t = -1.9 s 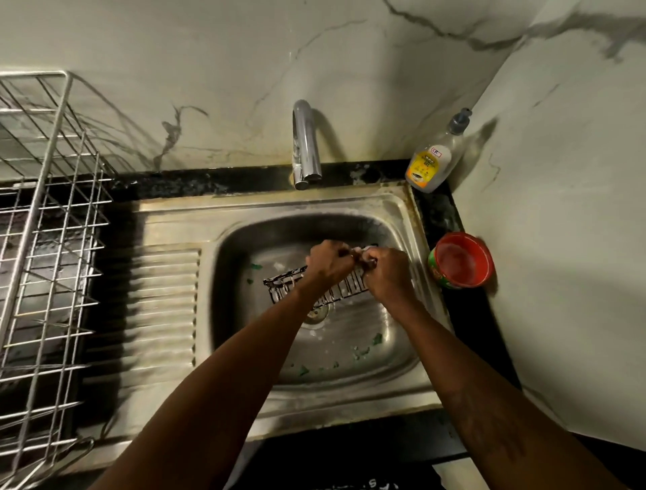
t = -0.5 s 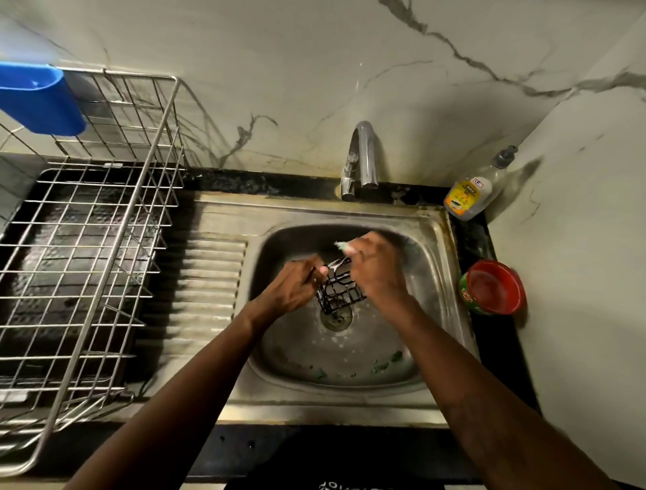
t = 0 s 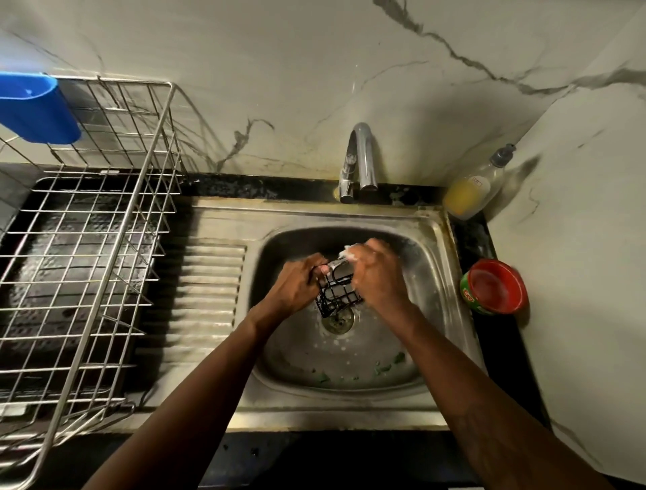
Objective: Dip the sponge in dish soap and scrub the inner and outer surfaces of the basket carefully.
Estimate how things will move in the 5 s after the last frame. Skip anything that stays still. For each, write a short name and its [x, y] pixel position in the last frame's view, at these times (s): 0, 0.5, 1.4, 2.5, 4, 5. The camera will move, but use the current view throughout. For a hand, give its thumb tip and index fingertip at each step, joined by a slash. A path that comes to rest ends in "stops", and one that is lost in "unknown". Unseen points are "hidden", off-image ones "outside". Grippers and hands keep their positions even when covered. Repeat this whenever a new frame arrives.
black wire basket: [343, 288] [350, 278] [356, 272] [350, 274] [367, 288] [360, 289]
small green sponge: [348, 254] [338, 273] [334, 277] [388, 243] [330, 279] [362, 263]
left hand: [322, 272]/[323, 275] [319, 270]/[324, 273] [323, 266]/[331, 268] [333, 257]/[341, 243] [317, 288]/[316, 294] [314, 282]/[313, 288]
right hand: [363, 262]/[351, 251] [360, 285]/[341, 277] [342, 279]/[332, 277] [387, 249]/[386, 237] [336, 279]/[330, 280] [368, 273]/[363, 251]

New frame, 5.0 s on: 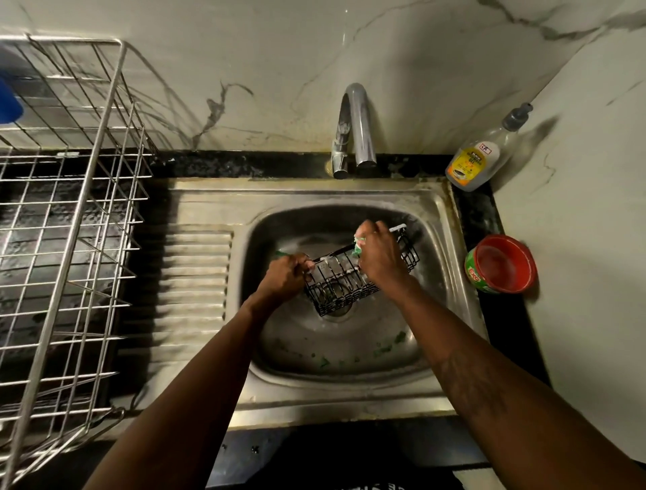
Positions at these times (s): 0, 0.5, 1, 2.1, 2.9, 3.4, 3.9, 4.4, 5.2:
black wire basket: [358, 273] [358, 272] [360, 270] [362, 269] [357, 268] [357, 268] [352, 271] [355, 266] [334, 288]
small green sponge: [359, 245] [354, 249] [338, 250] [326, 270] [334, 280] [315, 268] [387, 233] [389, 212] [344, 226]
left hand: [308, 268]/[308, 274] [306, 265]/[308, 272] [308, 266]/[306, 274] [309, 268]/[307, 277] [305, 267]/[303, 277] [306, 272]/[304, 277] [305, 272]/[308, 279] [321, 261]/[320, 270] [321, 230]/[331, 252]
right hand: [366, 256]/[360, 231] [359, 251]/[355, 257] [343, 256]/[337, 239] [341, 286]/[325, 279] [357, 287]/[343, 276] [327, 286]/[312, 276] [394, 244]/[399, 231] [396, 224]/[404, 211] [353, 238]/[348, 225]

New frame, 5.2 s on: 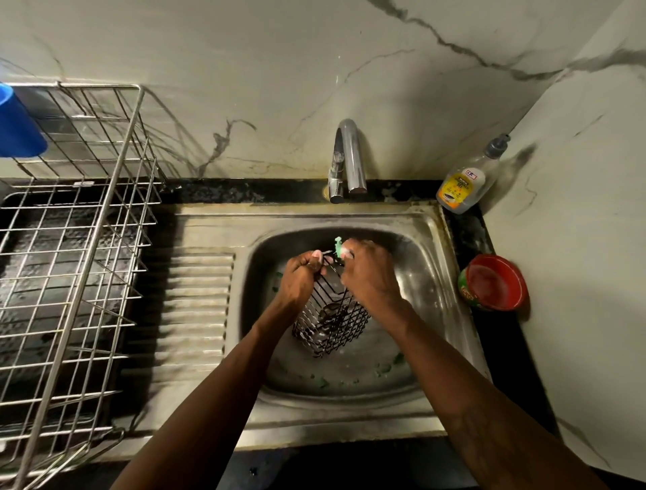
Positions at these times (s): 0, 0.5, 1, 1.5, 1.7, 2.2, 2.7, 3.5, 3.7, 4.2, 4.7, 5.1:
black wire basket: [331, 307] [336, 304] [336, 304] [338, 305] [340, 305] [338, 300] [357, 289] [350, 300] [351, 302] [348, 312] [349, 316] [354, 316]
small green sponge: [340, 248] [354, 242] [347, 242] [356, 258] [342, 259] [331, 244] [324, 256] [335, 271] [332, 276] [327, 272] [306, 288] [331, 288]
left hand: [319, 251]/[328, 272] [318, 258]/[324, 275] [315, 258]/[323, 275] [317, 256]/[323, 275] [323, 253]/[326, 271] [300, 248]/[303, 259] [305, 276]/[310, 282] [295, 288]/[306, 299] [302, 286]/[306, 301] [301, 297]/[304, 294] [310, 307]/[308, 301] [316, 306]/[308, 306]
right hand: [348, 259]/[344, 246] [363, 251]/[355, 239] [350, 249]/[341, 241] [361, 255]/[359, 259] [349, 262]/[342, 265] [342, 242]/[334, 234] [337, 256]/[325, 246] [344, 281]/[338, 276] [341, 281]/[335, 278] [330, 279]/[330, 268] [312, 294]/[309, 289] [327, 291]/[328, 290]

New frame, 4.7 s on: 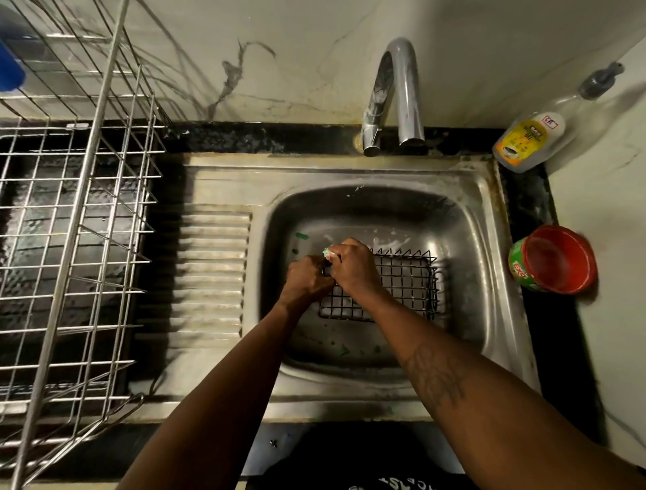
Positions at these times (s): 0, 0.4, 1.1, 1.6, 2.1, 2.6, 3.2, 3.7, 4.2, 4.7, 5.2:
black wire basket: [376, 286] [381, 286] [383, 289] [382, 289] [382, 290] [370, 266] [372, 263] stops
small green sponge: [330, 254] [358, 254] [396, 250] [429, 256] [351, 261] [384, 243] [369, 242] [336, 250] [408, 240] [386, 247] [329, 261]
left hand: [334, 274]/[332, 267] [340, 273]/[331, 273] [338, 279]/[331, 274] [341, 282]/[332, 275] [339, 279]/[334, 276] [329, 264]/[321, 267] [330, 263]/[323, 263] [333, 261]/[326, 261] [334, 263]/[327, 258] [329, 261]/[326, 261] [321, 266]/[327, 262]
right hand: [337, 260]/[333, 254] [353, 258]/[354, 256] [395, 266]/[397, 254] [430, 266]/[437, 255] [361, 271]/[358, 256] [389, 248]/[380, 240] [382, 248]/[375, 242] [340, 257]/[334, 256] [400, 258]/[399, 247] [396, 257]/[389, 247] [335, 268]/[332, 268]

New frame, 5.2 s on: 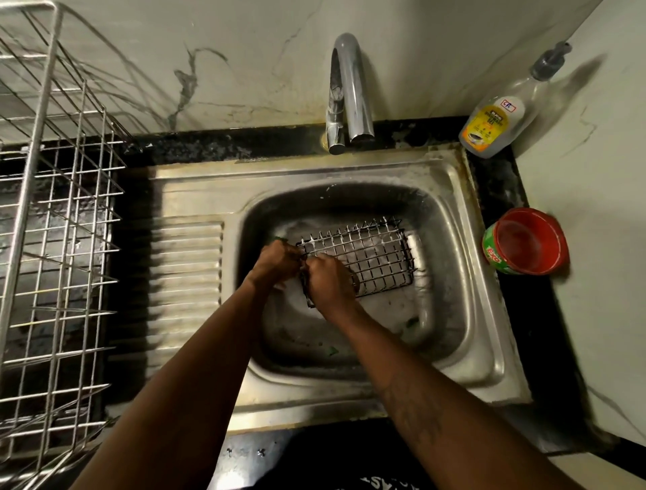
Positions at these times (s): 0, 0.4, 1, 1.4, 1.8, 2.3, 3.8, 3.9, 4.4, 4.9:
small green sponge: [307, 263] [361, 255] [311, 265] [323, 268] [315, 265] [361, 255] [338, 283] [386, 272] [316, 295] [304, 245]
right hand: [314, 269]/[312, 270] [372, 265]/[358, 244] [327, 277]/[316, 267] [327, 280]/[324, 269] [323, 270]/[317, 268] [371, 260]/[364, 255] [346, 286]/[347, 285] [396, 281]/[390, 273] [328, 314]/[319, 306] [312, 247]/[305, 240]

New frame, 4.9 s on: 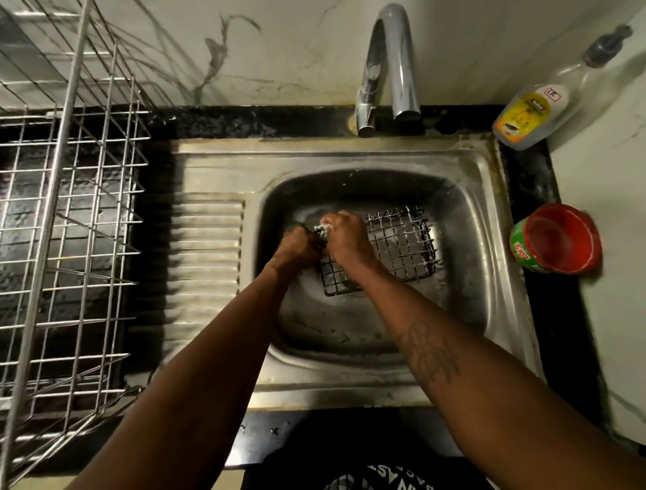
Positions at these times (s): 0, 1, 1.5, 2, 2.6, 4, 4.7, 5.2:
black wire basket: [376, 251] [377, 251] [376, 252] [376, 253] [378, 252] [379, 254] [372, 254] [364, 257]
small green sponge: [323, 230] [334, 226] [348, 280] [353, 228] [346, 225] [378, 280] [363, 243] [370, 258]
left hand: [324, 249]/[323, 245] [324, 250]/[320, 251] [326, 253]/[320, 255] [325, 251]/[320, 255] [326, 250]/[319, 251] [322, 250]/[318, 246] [342, 250]/[338, 235] [335, 257]/[327, 242]
right hand: [332, 233]/[325, 225] [345, 226]/[333, 212] [367, 299]/[346, 286] [357, 230]/[346, 215] [348, 226]/[342, 218] [383, 292]/[372, 287] [371, 254]/[363, 256] [381, 267]/[371, 263]

